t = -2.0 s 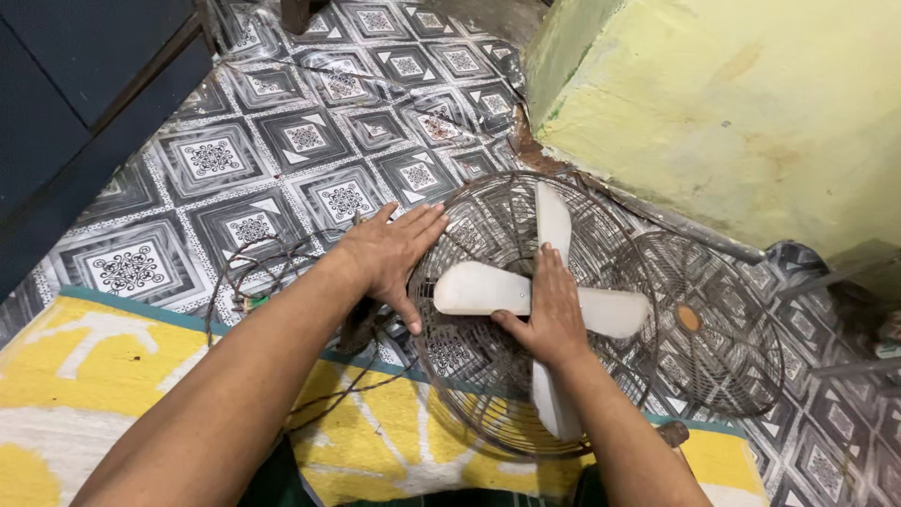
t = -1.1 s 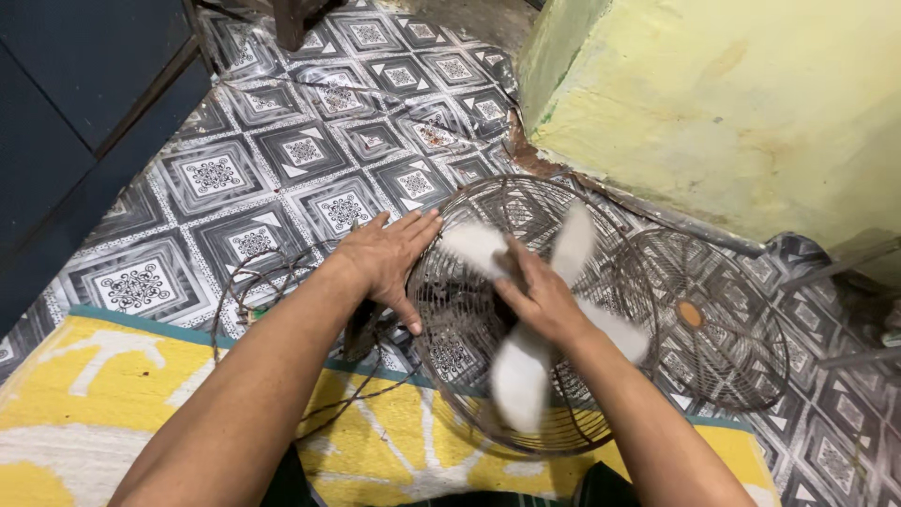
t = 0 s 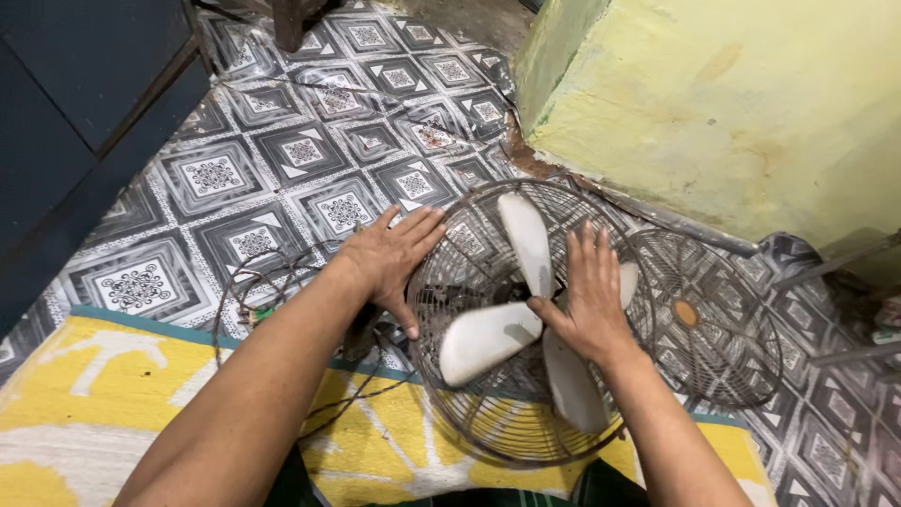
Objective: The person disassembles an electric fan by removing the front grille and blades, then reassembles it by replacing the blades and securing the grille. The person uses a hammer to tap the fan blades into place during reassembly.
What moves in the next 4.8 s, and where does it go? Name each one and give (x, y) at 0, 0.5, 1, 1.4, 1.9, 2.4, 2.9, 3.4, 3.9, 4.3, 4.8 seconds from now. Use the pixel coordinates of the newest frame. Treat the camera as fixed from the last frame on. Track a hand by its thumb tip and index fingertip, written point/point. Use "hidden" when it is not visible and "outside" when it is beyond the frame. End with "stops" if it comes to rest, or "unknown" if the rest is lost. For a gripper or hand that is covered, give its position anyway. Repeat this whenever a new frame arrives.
electric table fan with white blades and wire rear grille: (535, 311) (536, 308) (541, 299) (537, 301) (543, 302) (543, 300) stops
left hand: (412, 345)/(441, 226) (407, 343)/(440, 224) (412, 338)/(440, 218) (408, 339)/(436, 219) (410, 334)/(437, 217) (409, 337)/(435, 218) (411, 330)/(437, 213) (410, 332)/(439, 215) (410, 326)/(438, 212) stops
right hand: (532, 300)/(575, 232) (503, 327)/(551, 274) (510, 360)/(546, 277) (506, 331)/(545, 267) (548, 328)/(574, 353) (511, 313)/(559, 260) (511, 325)/(555, 275) (570, 311)/(604, 281) (552, 325)/(584, 288) (531, 342)/(557, 313) (557, 325)/(595, 294)

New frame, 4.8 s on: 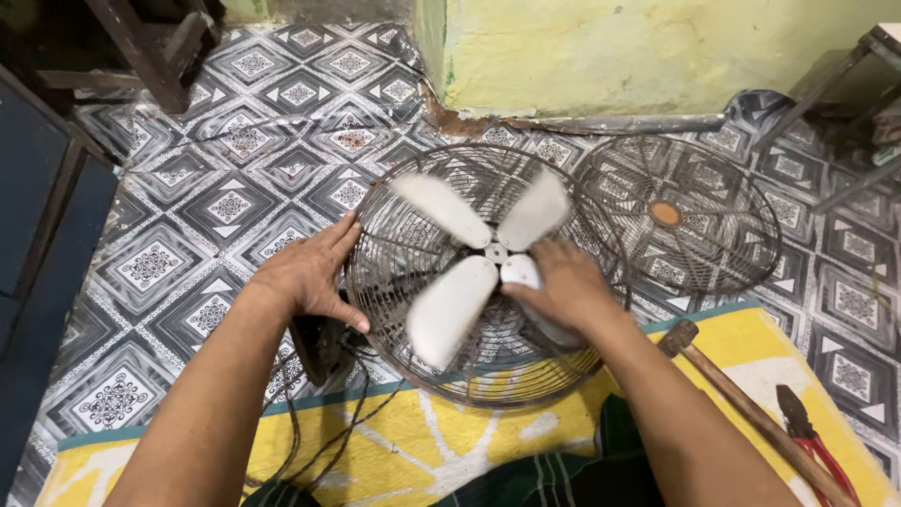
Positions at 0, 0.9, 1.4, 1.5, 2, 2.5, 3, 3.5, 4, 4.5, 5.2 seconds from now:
right hand: (508, 287)/(540, 241) (507, 277)/(506, 226) (467, 312)/(481, 241) (483, 319)/(482, 245) (469, 313)/(491, 234) (507, 293)/(475, 255) (459, 266)/(478, 208) (409, 199)/(436, 163) (525, 158)/(545, 157) (426, 203)/(458, 152) (438, 201)/(443, 167)

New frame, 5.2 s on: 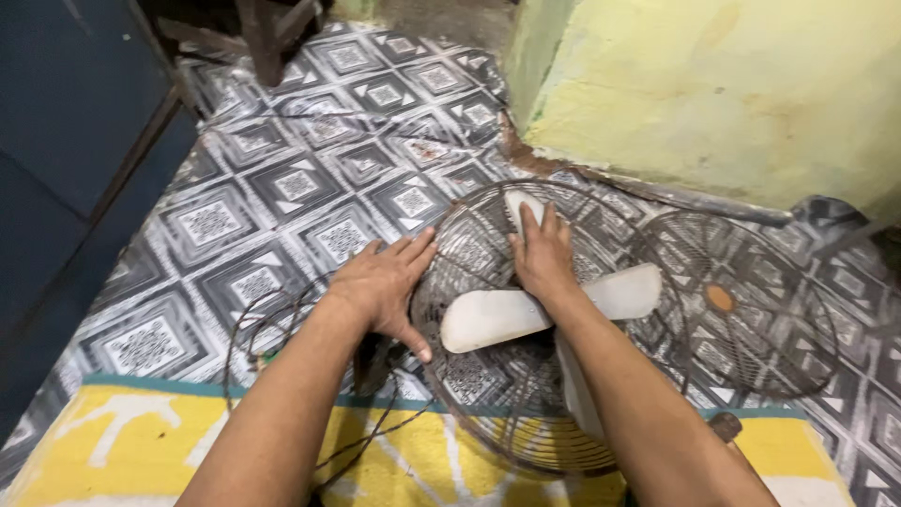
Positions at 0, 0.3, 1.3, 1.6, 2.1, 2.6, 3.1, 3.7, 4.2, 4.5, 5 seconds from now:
right hand: (513, 232)/(525, 199) (488, 249)/(508, 205) (491, 302)/(534, 240) (491, 307)/(535, 242) (532, 301)/(581, 247) (517, 290)/(562, 240) (521, 284)/(567, 236) (520, 277)/(568, 235) (527, 263)/(539, 227) (517, 268)/(529, 224) (462, 207)/(463, 198)

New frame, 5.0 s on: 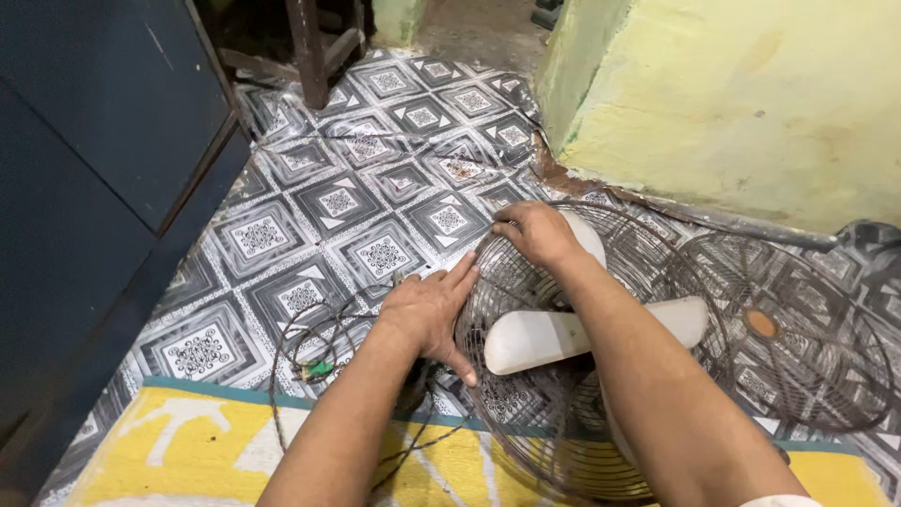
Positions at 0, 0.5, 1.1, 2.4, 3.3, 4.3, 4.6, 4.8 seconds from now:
electric table fan with white blades and wire rear grille: (588, 341) (590, 345) (592, 340) (593, 336) (589, 335) (579, 308) (560, 268) (562, 258)
left hand: (462, 392)/(471, 266) (460, 397)/(474, 267) (461, 392)/(478, 262) (462, 387)/(479, 259) (463, 386)/(478, 260) (450, 334)/(428, 242) (373, 282)/(335, 269) (392, 300)/(376, 297)
right hand: (497, 226)/(498, 217) (504, 232)/(522, 193) (556, 308)/(593, 265) (553, 307)/(591, 262) (689, 305)/(742, 305) (732, 270)/(733, 270) (722, 97)/(727, 96) (696, 35)/(700, 34)

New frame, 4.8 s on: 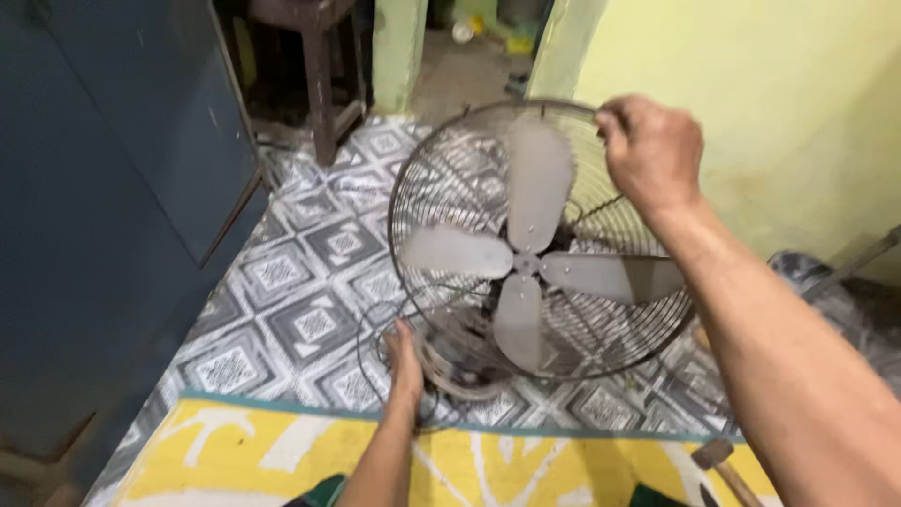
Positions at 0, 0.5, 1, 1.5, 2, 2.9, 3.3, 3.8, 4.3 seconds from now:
electric table fan with white blades and wire rear grille: (527, 265) (546, 311) (562, 325) (565, 319) (574, 319) (532, 286) (534, 289) (510, 289) (549, 269)
left hand: (398, 315)/(384, 320) (539, 216)/(511, 143) (526, 246)/(503, 188) (521, 250)/(500, 202) (518, 250)/(498, 204) (468, 196)/(435, 190) (517, 267)/(447, 203) (498, 254)/(468, 184) (510, 212)/(504, 138)
right hand: (597, 115)/(601, 113) (565, 232)/(570, 192) (547, 279)/(574, 216) (544, 292)/(579, 221) (578, 300)/(621, 234) (530, 352)/(561, 315) (605, 266)/(607, 251) (560, 277)/(547, 257) (577, 312)/(606, 301)

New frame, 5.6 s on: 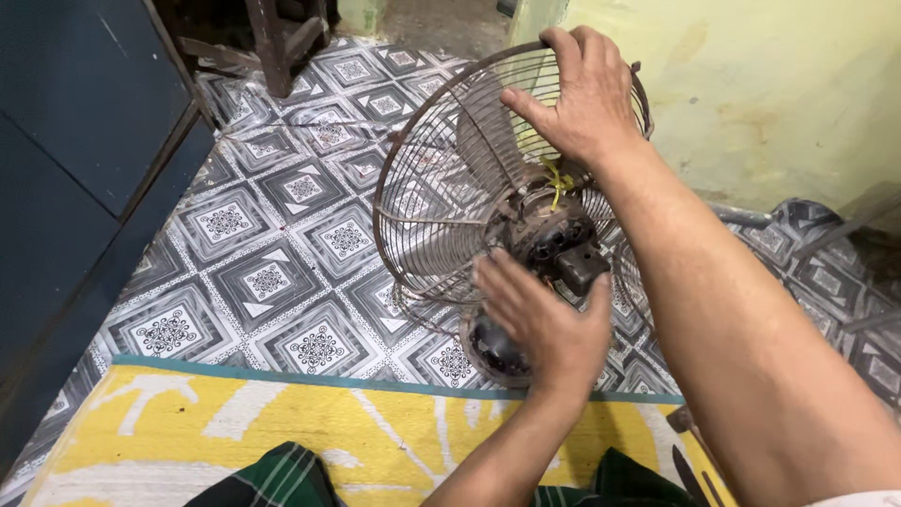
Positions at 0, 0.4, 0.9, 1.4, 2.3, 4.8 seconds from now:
electric table fan with white blades and wire rear grille: (528, 218) (541, 208) (561, 211) (534, 215) (534, 219) hidden
left hand: (605, 284)/(495, 260) (617, 277)/(544, 197) (590, 307)/(590, 218) (595, 321)/(556, 250) (527, 288)/(485, 232) unknown
right hand: (507, 101)/(548, 32) (529, 112)/(576, 34) (609, 113)/(683, 66) (641, 129)/(702, 80) (580, 118)/(632, 44) unknown

